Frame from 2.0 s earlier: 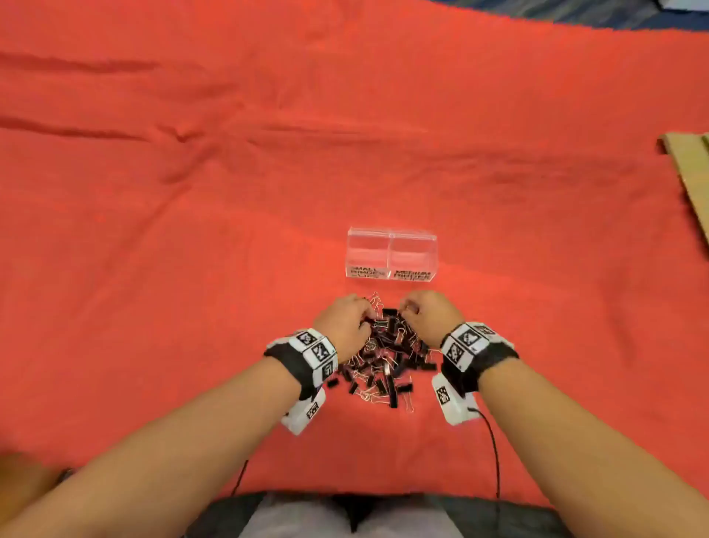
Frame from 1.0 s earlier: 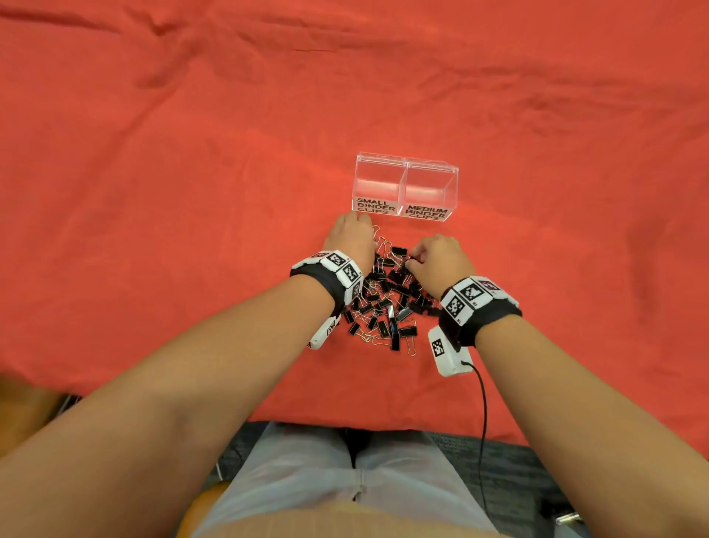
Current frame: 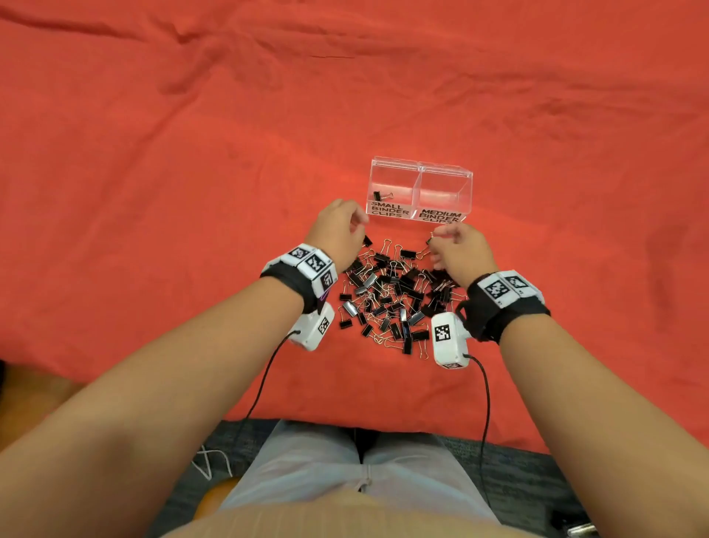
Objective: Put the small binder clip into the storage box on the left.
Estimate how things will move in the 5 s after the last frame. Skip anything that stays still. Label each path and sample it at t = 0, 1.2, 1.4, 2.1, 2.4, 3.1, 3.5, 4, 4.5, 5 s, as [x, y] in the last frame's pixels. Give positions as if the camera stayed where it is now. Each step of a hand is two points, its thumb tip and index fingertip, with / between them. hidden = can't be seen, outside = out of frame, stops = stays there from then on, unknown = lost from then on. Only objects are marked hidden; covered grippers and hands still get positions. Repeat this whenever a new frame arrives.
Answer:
small black binder clip: hidden hidden hidden hidden hidden [430, 197] [418, 199] [404, 201] stops
left hand: [359, 224]/[365, 221] [368, 217]/[374, 221] [362, 225]/[373, 240] [381, 260]/[374, 251] [381, 211]/[378, 222] [380, 179]/[390, 175] [340, 253]/[350, 252] [342, 275]/[351, 262] [331, 260]/[329, 254] [345, 290]/[339, 289]
right hand: [435, 240]/[433, 235] [402, 258]/[402, 256] [392, 257]/[397, 251] [391, 260]/[404, 246] [391, 256]/[405, 246] [418, 198]/[426, 204] [395, 189]/[399, 176] [379, 275]/[381, 269] [365, 266]/[367, 259] [376, 261]/[381, 258]

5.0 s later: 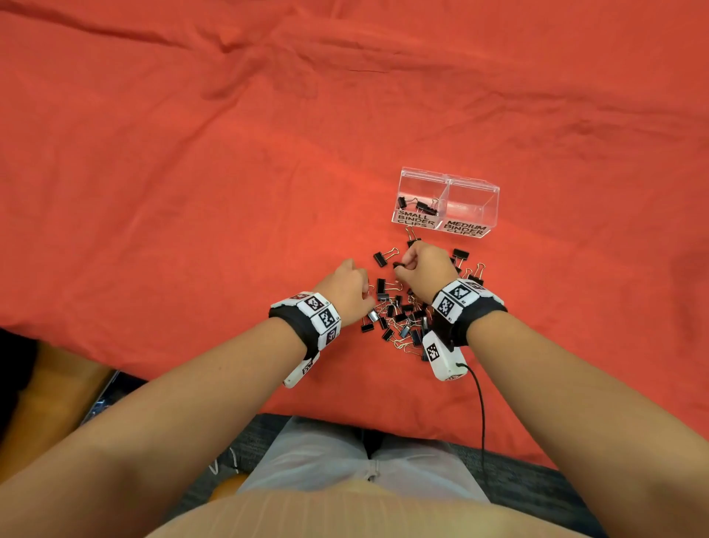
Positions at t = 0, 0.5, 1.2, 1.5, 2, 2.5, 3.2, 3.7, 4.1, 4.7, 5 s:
small black binder clip: [399, 265] [427, 201] hidden hidden hidden hidden hidden hidden hidden hidden hidden
small black binder clip: hidden hidden hidden hidden hidden hidden [447, 222] [426, 202] hidden hidden hidden
left hand: [369, 295]/[363, 293] [377, 301]/[367, 294] [411, 200]/[424, 194] [403, 260]/[405, 257] [387, 291]/[387, 279] [389, 271]/[389, 285] [393, 295]/[404, 286] [413, 221]/[407, 224] [423, 179]/[420, 173] [396, 295]/[392, 289] [379, 308]/[382, 289]
right hand: [400, 268]/[405, 266] [436, 196]/[432, 187] [424, 298]/[417, 291] [419, 292]/[416, 287] [416, 305]/[416, 301] [409, 301]/[411, 289] [447, 227]/[445, 218] [443, 221]/[437, 221] [422, 285]/[426, 279] [426, 273]/[434, 285] [449, 268]/[442, 271]

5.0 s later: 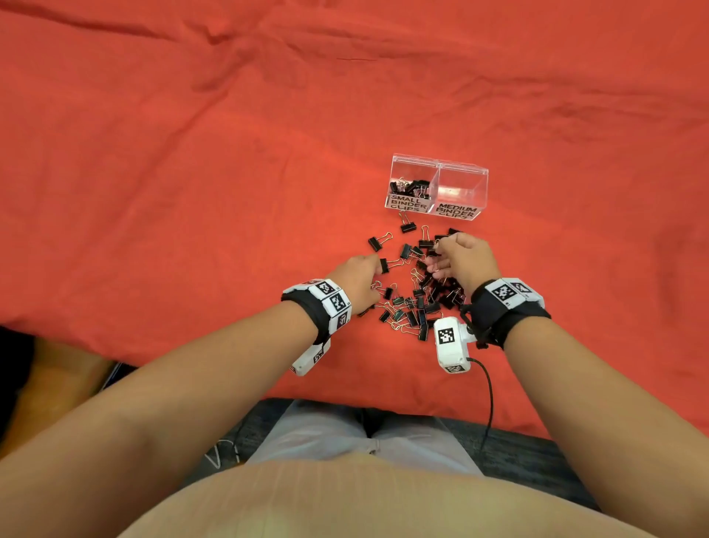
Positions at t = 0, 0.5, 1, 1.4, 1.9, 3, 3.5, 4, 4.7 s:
small black binder clip: hidden hidden hidden [425, 275] [439, 180] hidden hidden hidden hidden
small black binder clip: hidden hidden hidden [385, 315] [385, 315] [385, 315] [385, 315] [394, 297] [418, 181]
small black binder clip: hidden hidden hidden [367, 304] [367, 304] [367, 304] [377, 302] [378, 294] hidden
left hand: [376, 291]/[378, 273] [388, 289]/[388, 278] [388, 292]/[388, 285] [403, 192]/[407, 189] [393, 192]/[405, 189] [364, 290]/[360, 284] [372, 301]/[375, 291] [375, 299]/[372, 287] [383, 225]/[394, 214]
right hand: [442, 248]/[436, 251] [395, 296]/[409, 293] [403, 293]/[412, 282] [411, 275]/[419, 273] [431, 186]/[429, 181] [395, 312]/[398, 309] [399, 298]/[403, 300] [390, 301]/[398, 293] [418, 184]/[417, 171]

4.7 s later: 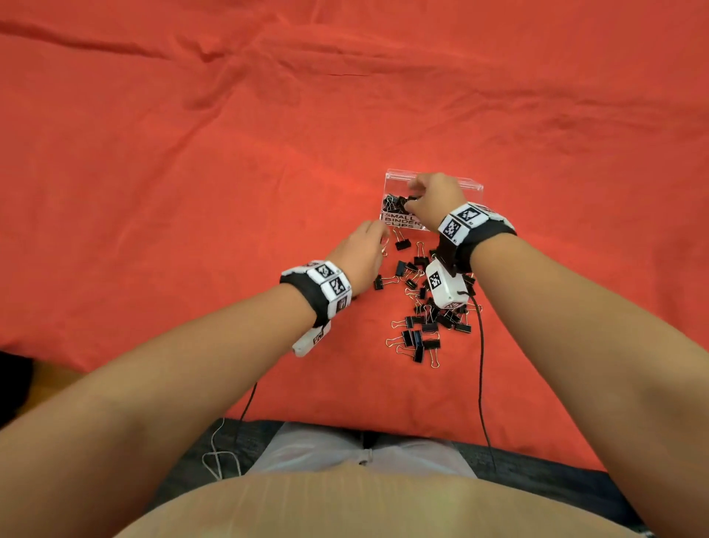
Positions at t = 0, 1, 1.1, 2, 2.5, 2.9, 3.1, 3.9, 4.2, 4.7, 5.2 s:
left hand: [376, 245]/[387, 233] [415, 313]/[411, 302] [412, 313]/[407, 305] [395, 301]/[396, 294] [407, 279]/[408, 274] [404, 281]/[405, 273] [400, 273]/[399, 269] [409, 190]/[414, 188] [404, 277]/[406, 277] [400, 311]/[401, 299] [398, 310]/[419, 301]
right hand: [411, 202]/[410, 188] [438, 310]/[440, 309] [439, 314]/[440, 310] [423, 294]/[430, 291] [457, 272]/[456, 280] [433, 287]/[429, 277] [433, 293]/[432, 289] [441, 247]/[441, 250] [420, 192]/[413, 187] [438, 274]/[428, 270] [434, 296]/[440, 292]

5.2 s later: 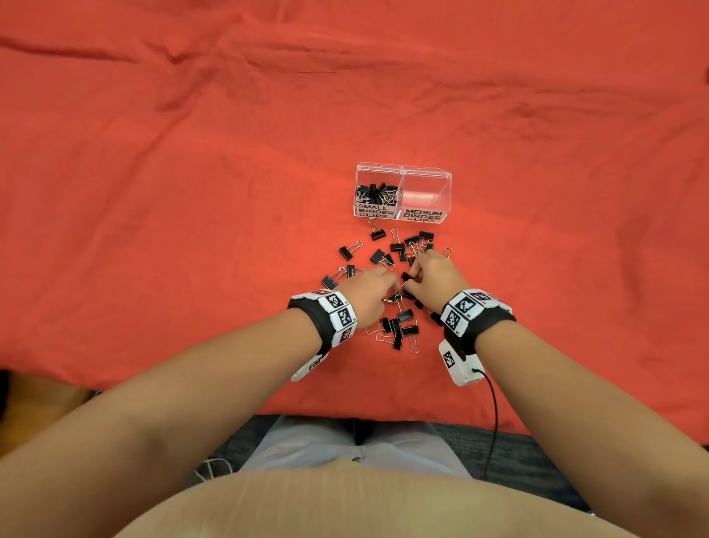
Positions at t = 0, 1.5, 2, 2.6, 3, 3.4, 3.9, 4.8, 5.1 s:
small black binder clip: hidden [380, 211] [387, 188] hidden hidden hidden hidden hidden hidden
small black binder clip: hidden hidden hidden hidden hidden hidden hidden [444, 283] [439, 219]
left hand: [376, 297]/[395, 288] [374, 207]/[377, 206] [391, 191]/[388, 175] [366, 267]/[369, 253] [390, 260]/[382, 249] [394, 259]/[399, 245] [407, 259]/[406, 268] [402, 277]/[398, 268] [398, 265]/[389, 262]
right hand: [410, 283]/[415, 279] [423, 193]/[415, 187] [423, 276]/[420, 277] [404, 259]/[408, 254] [439, 251]/[430, 253] [471, 264]/[466, 274] [444, 276]/[442, 278] [444, 286]/[452, 286] [431, 226]/[438, 225]

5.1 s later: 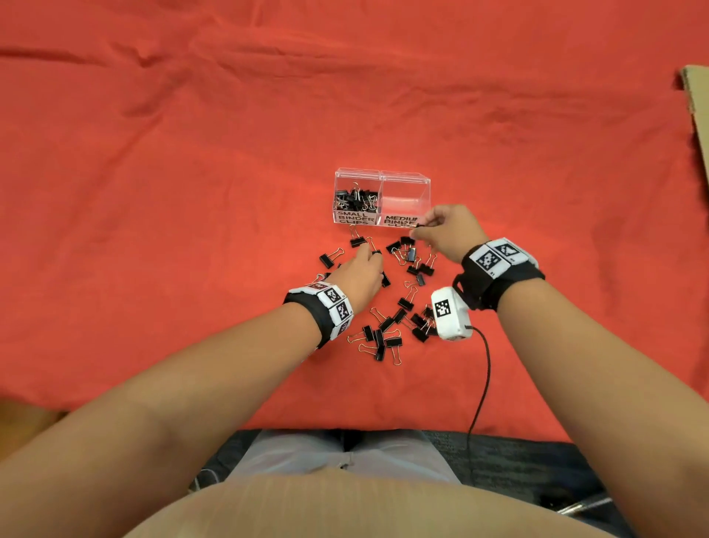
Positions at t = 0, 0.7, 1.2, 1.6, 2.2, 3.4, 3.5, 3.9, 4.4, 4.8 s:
left hand: [379, 273]/[370, 269] [350, 184]/[351, 190] [371, 199]/[378, 194] [405, 275]/[417, 270] [391, 278]/[400, 271] [374, 291]/[372, 283] [365, 283]/[364, 277] [372, 332]/[365, 321] [332, 286]/[334, 283] [355, 302]/[363, 293]
right hand: [411, 233]/[417, 232] [388, 191]/[375, 178] [427, 270]/[418, 268] [428, 289]/[424, 273] [430, 282]/[435, 281] [419, 300]/[426, 302] [416, 297]/[424, 298] [391, 339]/[397, 332] [389, 302]/[392, 298] [417, 259]/[414, 243]

